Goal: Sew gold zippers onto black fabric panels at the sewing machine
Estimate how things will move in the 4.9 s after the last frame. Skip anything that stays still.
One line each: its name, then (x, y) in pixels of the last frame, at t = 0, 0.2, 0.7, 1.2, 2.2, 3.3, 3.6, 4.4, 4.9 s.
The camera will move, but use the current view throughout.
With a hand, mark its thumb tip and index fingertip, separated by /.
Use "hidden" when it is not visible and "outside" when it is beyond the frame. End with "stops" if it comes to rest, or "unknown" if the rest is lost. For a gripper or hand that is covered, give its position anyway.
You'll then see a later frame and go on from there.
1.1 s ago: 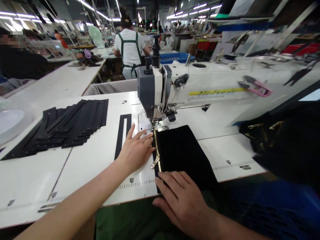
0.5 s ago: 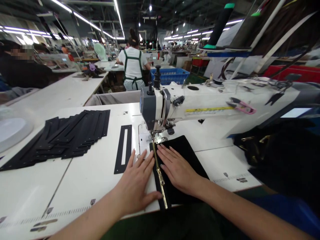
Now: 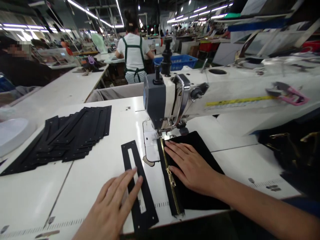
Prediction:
black fabric panel with gold zipper: (189, 173) (191, 174) (195, 181) (200, 176) (198, 160) (200, 171) (195, 160) stops
black slotted zipper frame strip: (138, 183) (141, 192) (137, 196) (166, 185) (148, 161) (168, 178) (169, 171) stops
left hand: (141, 234)/(146, 182) (131, 222)/(144, 191) (136, 170)/(147, 159) (163, 162)/(168, 155) (156, 159)/(174, 151) (162, 162)/(168, 156) (163, 150)/(168, 146) stops
right hand: (170, 166)/(163, 149) (172, 165)/(164, 149) (175, 173)/(166, 154) (177, 171)/(167, 151) (180, 167)/(174, 147) (178, 169)/(163, 153) (176, 157)/(163, 143) stops

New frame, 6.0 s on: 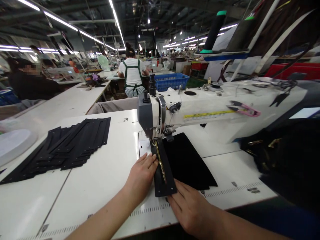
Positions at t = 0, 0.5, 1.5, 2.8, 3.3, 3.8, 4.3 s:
black fabric panel with gold zipper: (184, 163) (184, 157) (180, 150) (180, 150) (179, 149) (181, 145) (179, 144)
black slotted zipper frame strip: (162, 167) (162, 163) (159, 151) (162, 157) (161, 153) (161, 149) (160, 148)
left hand: (153, 166)/(159, 161) (156, 161)/(160, 158) (152, 152)/(157, 150) (156, 159)/(161, 154) (152, 162)/(159, 159) (154, 160)/(160, 158) (155, 160)/(160, 157)
right hand: (172, 203)/(163, 196) (172, 191)/(164, 190) (164, 171)/(158, 172) unknown

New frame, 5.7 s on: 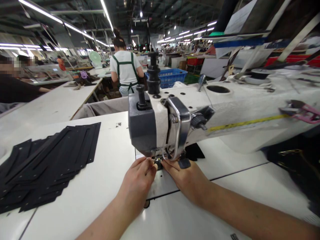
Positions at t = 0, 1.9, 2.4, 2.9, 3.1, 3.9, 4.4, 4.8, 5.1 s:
black fabric panel with gold zipper: (190, 152) (200, 187) (204, 199) (201, 200) (196, 199) (194, 194) (196, 190) (193, 189) (193, 186)
black slotted zipper frame strip: (158, 163) (190, 157) (183, 160) (180, 159) (186, 156) (186, 152) (183, 153) (186, 151) (187, 152)
left hand: (155, 172)/(159, 169) (156, 203)/(161, 219) (207, 216)/(210, 192) (156, 176)/(158, 170) (156, 174)/(160, 170) (157, 170)/(158, 168) (153, 166)/(157, 166) (150, 161)/(152, 166) (156, 165)/(154, 167)

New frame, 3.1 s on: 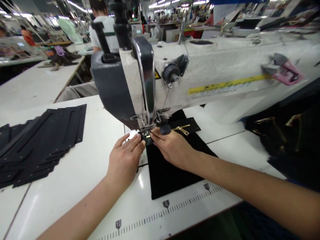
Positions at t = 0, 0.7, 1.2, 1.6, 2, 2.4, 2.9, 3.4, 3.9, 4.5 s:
black fabric panel with gold zipper: (178, 163) (176, 160) (177, 156) (176, 156) (176, 155) (176, 155) (177, 157) (175, 157) (161, 174) (159, 184)
black slotted zipper frame strip: (171, 129) (170, 126) (167, 126) (171, 126) (172, 126) (170, 127) (171, 126) (170, 125) (160, 154) (160, 165)
left hand: (142, 148)/(146, 144) (143, 144)/(145, 142) (139, 141)/(143, 140) (136, 137)/(139, 142) (141, 139)/(140, 142) (141, 139)/(139, 142) (141, 142)/(143, 142) (139, 139)/(142, 140) (140, 176)/(145, 166) (141, 177)/(149, 165)
right hand: (155, 143)/(149, 137) (155, 138)/(149, 136) (154, 144)/(152, 142) (150, 143)/(152, 139) (152, 145)/(153, 136) (152, 148)/(148, 141) (152, 144)/(146, 136) (151, 143)/(143, 136) (182, 197)/(171, 175) (194, 195)/(176, 185)

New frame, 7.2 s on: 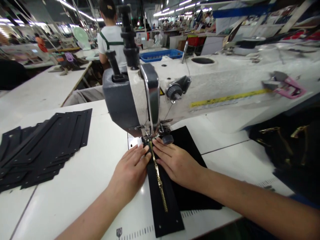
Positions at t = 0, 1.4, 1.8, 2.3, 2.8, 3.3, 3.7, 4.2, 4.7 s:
black fabric panel with gold zipper: (182, 170) (181, 163) (183, 165) (184, 169) (178, 163) (175, 159) (175, 153) (175, 147) (174, 148)
black slotted zipper frame strip: (161, 185) (158, 176) (158, 178) (156, 169) (157, 175) (158, 170) (157, 165) (155, 157) (152, 155)
left hand: (145, 162)/(153, 155) (145, 160)/(153, 154) (145, 188)/(157, 173) (150, 177)/(154, 179) (149, 183)/(158, 181) (152, 178)/(158, 176) (150, 166)/(155, 165) (145, 155)/(153, 153) (145, 161)/(152, 156)
right hand: (157, 159)/(151, 148) (160, 166)/(157, 166) (163, 229)/(158, 189) (161, 160)/(161, 171) (156, 162)/(150, 149) (156, 158)/(150, 146) (154, 149)/(150, 146) (153, 141)/(153, 144) (157, 149)/(149, 148)

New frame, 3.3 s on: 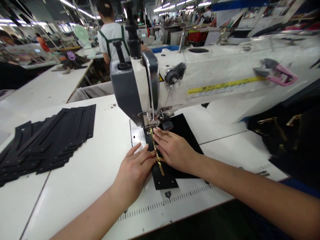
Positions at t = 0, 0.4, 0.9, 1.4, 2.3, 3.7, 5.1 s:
black fabric panel with gold zipper: (175, 147) (175, 141) (175, 137) (174, 137) (174, 134) (176, 129) (174, 125)
black slotted zipper frame strip: (159, 157) (158, 153) (156, 146) (153, 144) (155, 142) (152, 137) (150, 135)
left hand: (153, 163)/(159, 162) (152, 153)/(156, 153) (147, 143)/(154, 142) (147, 149)/(153, 145) (147, 145)/(154, 140) (147, 145)/(153, 144) (148, 143)/(151, 139)
right hand: (157, 147)/(152, 137) (155, 139)/(152, 137) (154, 132)/(154, 135) (158, 139)/(150, 138) (155, 128)/(157, 131) (158, 146)/(151, 142) (156, 139)/(150, 137)

